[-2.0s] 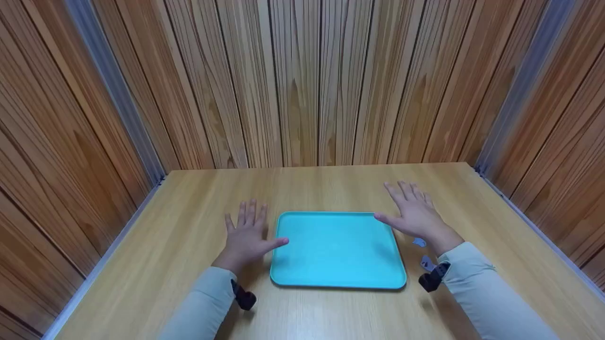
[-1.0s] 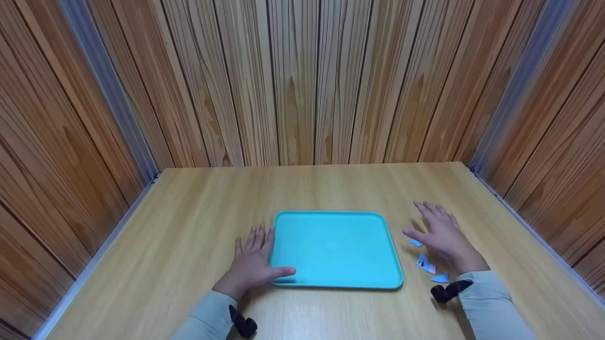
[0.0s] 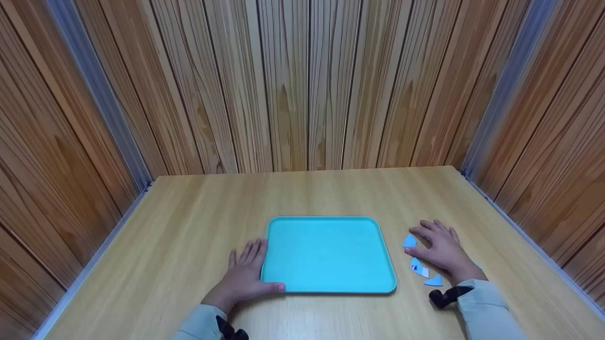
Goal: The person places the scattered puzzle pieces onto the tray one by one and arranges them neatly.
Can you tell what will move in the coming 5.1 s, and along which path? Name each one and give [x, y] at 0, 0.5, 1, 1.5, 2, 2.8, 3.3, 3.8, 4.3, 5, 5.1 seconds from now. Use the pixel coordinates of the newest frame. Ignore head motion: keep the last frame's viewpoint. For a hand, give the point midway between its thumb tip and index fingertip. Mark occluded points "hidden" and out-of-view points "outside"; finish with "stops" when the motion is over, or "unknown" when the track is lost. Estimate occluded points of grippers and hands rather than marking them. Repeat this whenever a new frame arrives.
plain pale blue puzzle piece: [410, 241] [408, 240] [407, 240] [403, 243] [403, 242] [391, 234] [375, 233] [356, 230] [346, 228] [329, 227] [325, 227]
right hand: [412, 240] [410, 241] [411, 240] [412, 243] [412, 246] [398, 238] [382, 236] [364, 233] [353, 230] [337, 229] [333, 229]

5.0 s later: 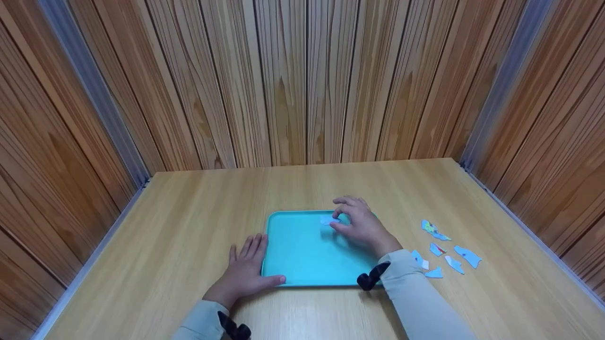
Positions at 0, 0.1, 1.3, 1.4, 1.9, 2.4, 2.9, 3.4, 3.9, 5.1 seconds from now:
plain pale blue puzzle piece: [329, 221] [325, 221] [296, 225] [294, 226] [287, 231] [285, 234] [284, 231] stops
right hand: [337, 223] [333, 223] [303, 228] [301, 228] [294, 233] [292, 234] [290, 230] [289, 226] [290, 220] [372, 213]

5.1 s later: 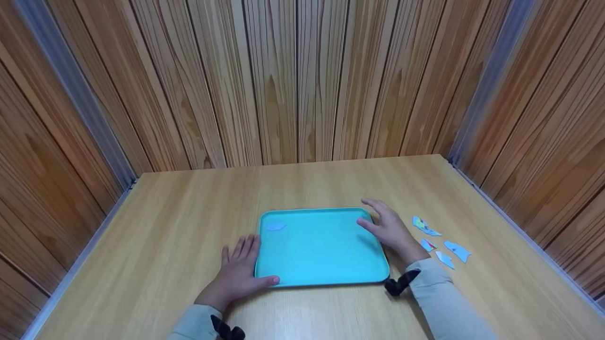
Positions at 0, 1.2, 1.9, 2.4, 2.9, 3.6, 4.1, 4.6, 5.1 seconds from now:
blue puzzle piece with red tip: [428, 246] [428, 246] [425, 244] [422, 242] [401, 234] [387, 229] [371, 227] [358, 225] [346, 225]
right hand: [364, 211] [431, 237] [430, 242] [425, 238] [406, 229] [390, 224] [374, 220] [361, 219] [348, 220]

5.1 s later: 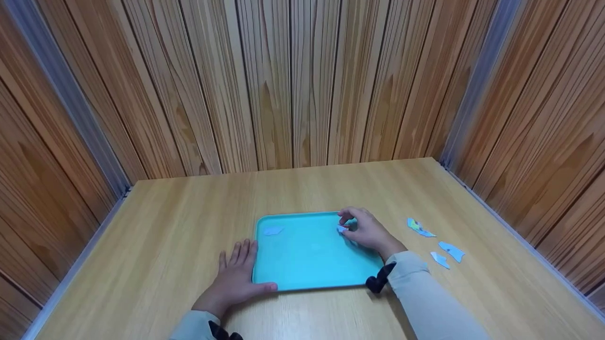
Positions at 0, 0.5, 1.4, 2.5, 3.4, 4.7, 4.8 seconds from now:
blue puzzle piece with red tip: [342, 229] [331, 230] [313, 232] [297, 232] stops
right hand: [344, 223] [333, 225] [315, 228] [299, 229] [296, 227] [349, 228] [359, 227]

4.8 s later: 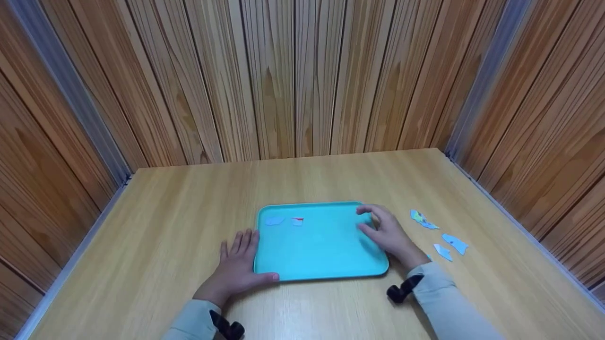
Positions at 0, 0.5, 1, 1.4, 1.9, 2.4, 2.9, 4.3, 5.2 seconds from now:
blue and white puzzle piece with dark mark: [408, 250] [408, 250] [408, 250] [408, 249] [405, 247] [401, 242] [391, 234] [360, 225] [343, 223]
right hand: [362, 219] [401, 226] [413, 239] [412, 242] [409, 242] [406, 236] [396, 228] [364, 219] [346, 216]

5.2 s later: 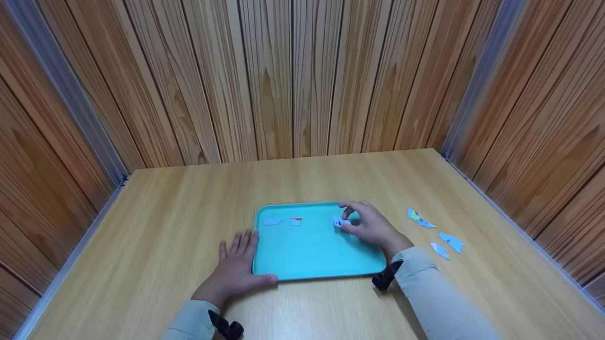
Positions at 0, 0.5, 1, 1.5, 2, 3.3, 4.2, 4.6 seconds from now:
blue and white puzzle piece with dark mark: [341, 222] [334, 222] [325, 222] [320, 222] [316, 223] [314, 223] [312, 222] hidden
right hand: [344, 216] [336, 215] [328, 216] [323, 216] [319, 217] [315, 218] [315, 213] [305, 215]

